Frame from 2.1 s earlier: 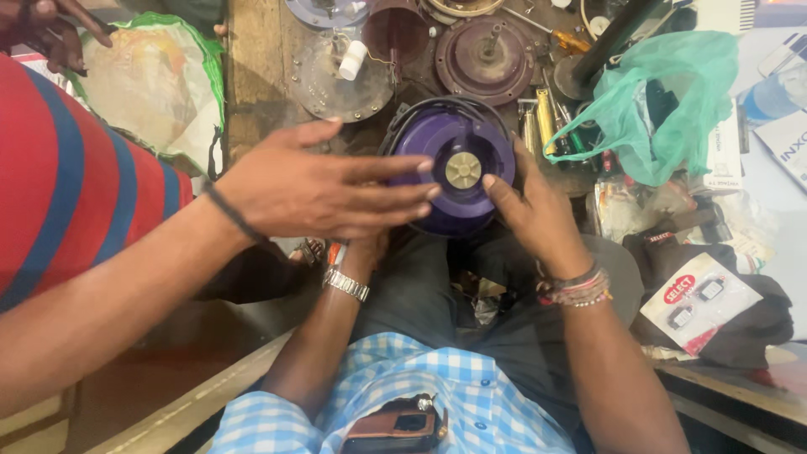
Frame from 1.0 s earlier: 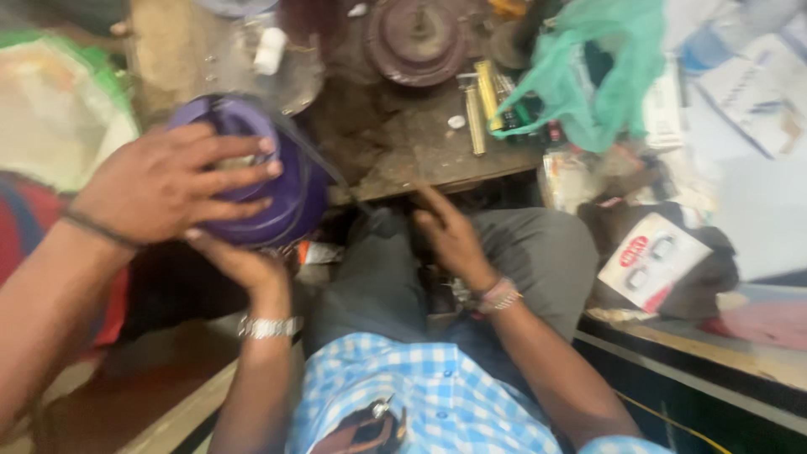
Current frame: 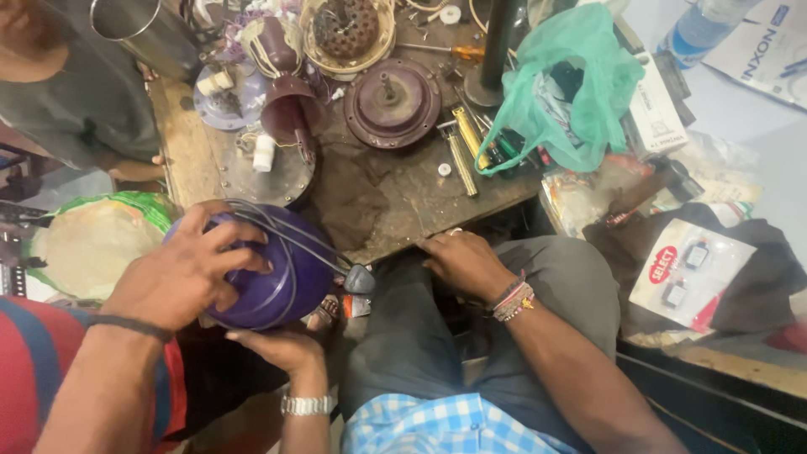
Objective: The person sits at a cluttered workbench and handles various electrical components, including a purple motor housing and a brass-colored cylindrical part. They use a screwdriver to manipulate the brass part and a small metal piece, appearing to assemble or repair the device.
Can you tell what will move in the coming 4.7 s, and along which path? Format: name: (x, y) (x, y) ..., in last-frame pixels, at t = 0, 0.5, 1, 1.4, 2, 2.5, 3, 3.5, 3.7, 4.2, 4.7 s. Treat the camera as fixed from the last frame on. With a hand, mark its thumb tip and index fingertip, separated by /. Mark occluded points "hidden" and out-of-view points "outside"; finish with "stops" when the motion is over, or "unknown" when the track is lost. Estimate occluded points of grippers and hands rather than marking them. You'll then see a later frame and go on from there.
purple motor housing with cord: (258, 267) (26, 245) hidden hidden hidden hidden hidden hidden hidden hidden hidden
dark brown rag: (345, 193) (345, 193) (315, 227) (301, 254) (296, 256) (278, 251) stops
left hand: (225, 335)/(229, 294) (380, 270)/(362, 244) (347, 237)/(353, 216) (333, 254)/(313, 233) (321, 260)/(328, 245) (370, 190)/(359, 176) (417, 108)/(418, 100) (291, 92)/(353, 83) (304, 96)/(357, 91) (333, 97)/(369, 101) (340, 99)/(365, 106)
right hand: (420, 267)/(414, 241) (411, 269)/(409, 250) (409, 266)/(410, 249) (410, 270)/(411, 254) (438, 264)/(438, 250) (461, 245)/(460, 231) (464, 128)/(471, 102) (490, 103)/(497, 86) (486, 109)/(494, 86) (452, 119)/(456, 100) (464, 109)/(472, 90)

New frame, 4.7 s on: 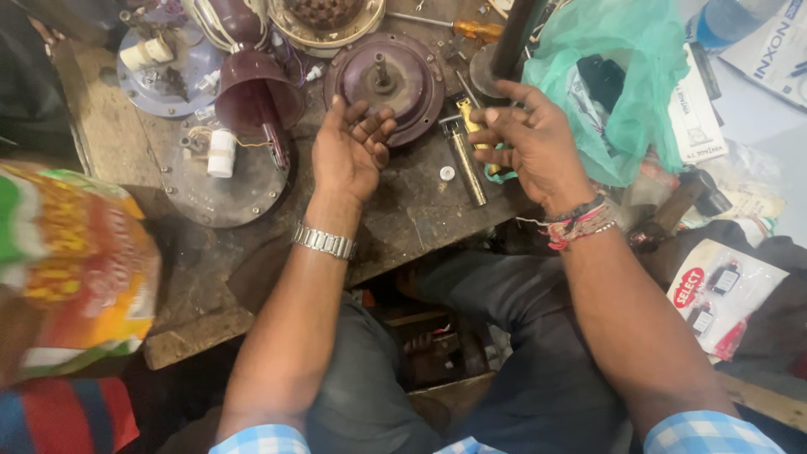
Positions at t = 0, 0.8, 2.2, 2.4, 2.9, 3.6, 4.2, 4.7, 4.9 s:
brass-colored cylindrical hair trimmer: (473, 124) (473, 124) (423, 175) (425, 171) (423, 162) (462, 119) (457, 99) (418, 154) (430, 163)
left hand: (334, 100)/(364, 107) (386, 118)/(389, 119) (423, 135)/(424, 109) (432, 144)/(429, 109) (430, 144)/(427, 106) (434, 129)/(437, 109) (431, 136)/(428, 111) (428, 138)/(431, 120) (436, 144)/(439, 127)
right hand: (489, 114)/(493, 88) (472, 144)/(478, 127) (431, 161)/(425, 151) (431, 159)/(426, 146) (430, 166)/(427, 149) (480, 104)/(465, 105) (452, 131)/(465, 110) (449, 144)/(462, 129) (460, 115)/(460, 98)

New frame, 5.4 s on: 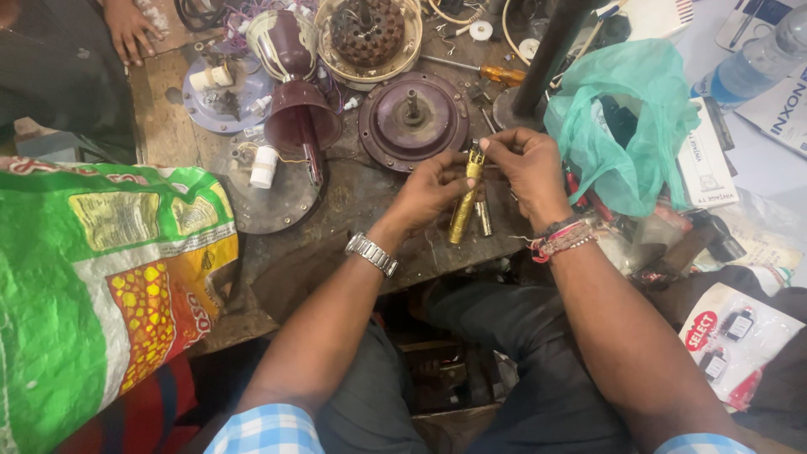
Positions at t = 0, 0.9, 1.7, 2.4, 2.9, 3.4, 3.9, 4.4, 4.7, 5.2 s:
brass-colored cylindrical hair trimmer: (467, 193) (462, 193) (442, 194) (451, 190) (476, 156) (473, 150) stops
left hand: (473, 182)/(475, 160) (468, 179)/(472, 160) (454, 156)/(457, 168) (456, 158)/(465, 165) (439, 156)/(475, 145) (441, 162)/(468, 137) (438, 160)/(461, 140) (436, 160)/(460, 139) (435, 159)/(458, 140) (438, 165)/(463, 146)
right hand: (485, 142)/(485, 144) (488, 148)/(483, 142) (474, 167)/(468, 156) (486, 150)/(486, 148) (508, 134)/(506, 136) (507, 136)/(505, 138) (511, 133)/(509, 134) stops

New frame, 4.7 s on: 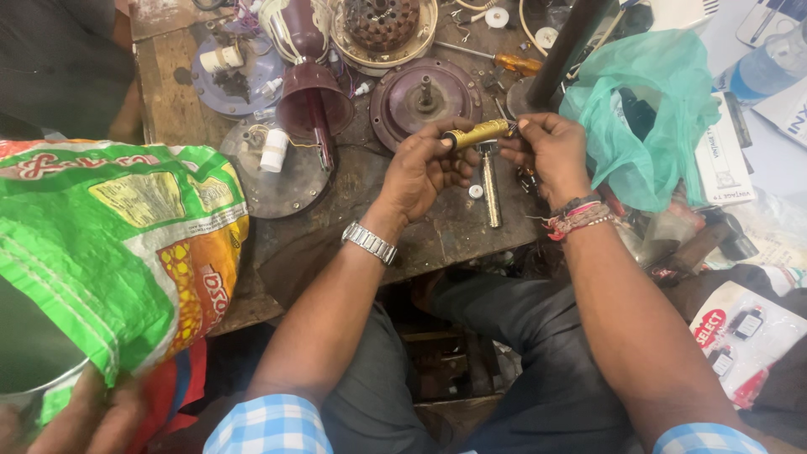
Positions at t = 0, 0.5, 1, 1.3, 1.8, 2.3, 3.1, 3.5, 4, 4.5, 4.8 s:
brass-colored cylindrical hair trimmer: (479, 134) (482, 134) (493, 146) (494, 132) stops
left hand: (445, 142)/(468, 124) (448, 148)/(473, 130) (472, 197)/(493, 176) (466, 182)/(485, 162) (466, 185)/(487, 165) (468, 185)/(488, 164) (476, 180)/(494, 151) (473, 175)/(492, 152) stops
right hand: (524, 119)/(517, 122) (526, 119)/(518, 117) (517, 120)/(510, 112) (515, 120)/(515, 103) (513, 120)/(518, 101) (514, 119)/(522, 102) (516, 117)/(515, 111) stops

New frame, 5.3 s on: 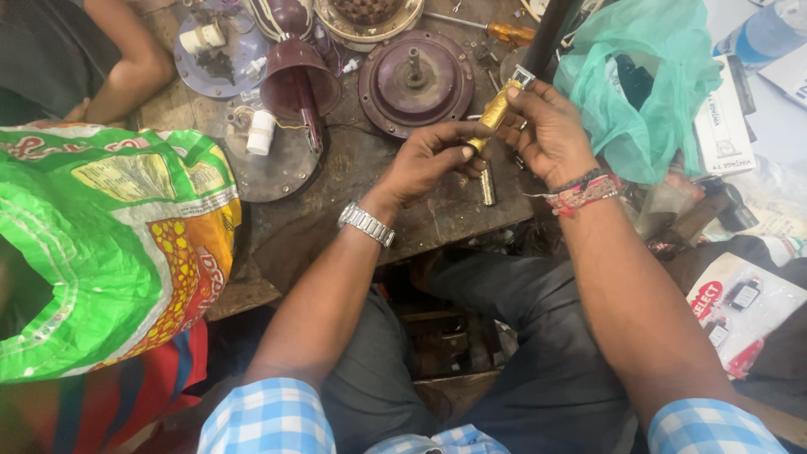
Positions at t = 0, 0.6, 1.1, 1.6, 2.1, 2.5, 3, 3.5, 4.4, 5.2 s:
brass-colored cylindrical hair trimmer: (496, 112) (470, 139) (460, 147) (461, 149) (461, 146) (460, 146) (458, 147) (459, 148) (429, 147) (426, 153)
small green-handled screwdriver: hidden hidden hidden hidden hidden hidden hidden hidden (532, 131) (503, 129)
left hand: (468, 154)/(488, 130) (477, 149)/(468, 108) (469, 159)/(470, 117) (469, 160)/(473, 120) (467, 154)/(473, 121) (467, 159)/(469, 119) (466, 165)/(469, 126) (466, 167)/(469, 127) (459, 127)/(446, 113) (456, 139)/(452, 131)
right hand: (514, 93)/(511, 86) (487, 120)/(492, 93) (493, 113)/(491, 106) (492, 115)/(494, 110) (496, 115)/(491, 110) (495, 117)/(494, 111) (490, 121)/(489, 113) (493, 122)/(491, 112) (547, 136)/(554, 121) (507, 148)/(501, 123)

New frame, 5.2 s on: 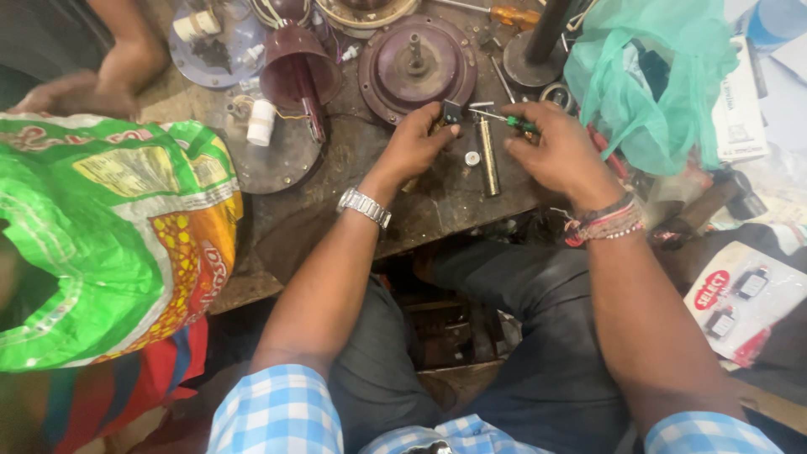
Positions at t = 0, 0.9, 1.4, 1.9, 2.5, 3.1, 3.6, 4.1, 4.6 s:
small green-handled screwdriver: (507, 120) (494, 129) (485, 137) (479, 140) (472, 142) (483, 135) (475, 142) (465, 141) (466, 139)
left hand: (459, 130)/(455, 122) (467, 135)/(466, 125) (463, 141)/(454, 131) (454, 149)/(454, 130) (457, 145)/(459, 119) (459, 139)/(452, 125) stops
right hand: (511, 138)/(505, 113) (497, 135)/(493, 121) (487, 149)/(482, 132) (486, 159)/(468, 141) (481, 157)/(468, 137) (485, 147)/(480, 126) (474, 156)/(466, 136) stops

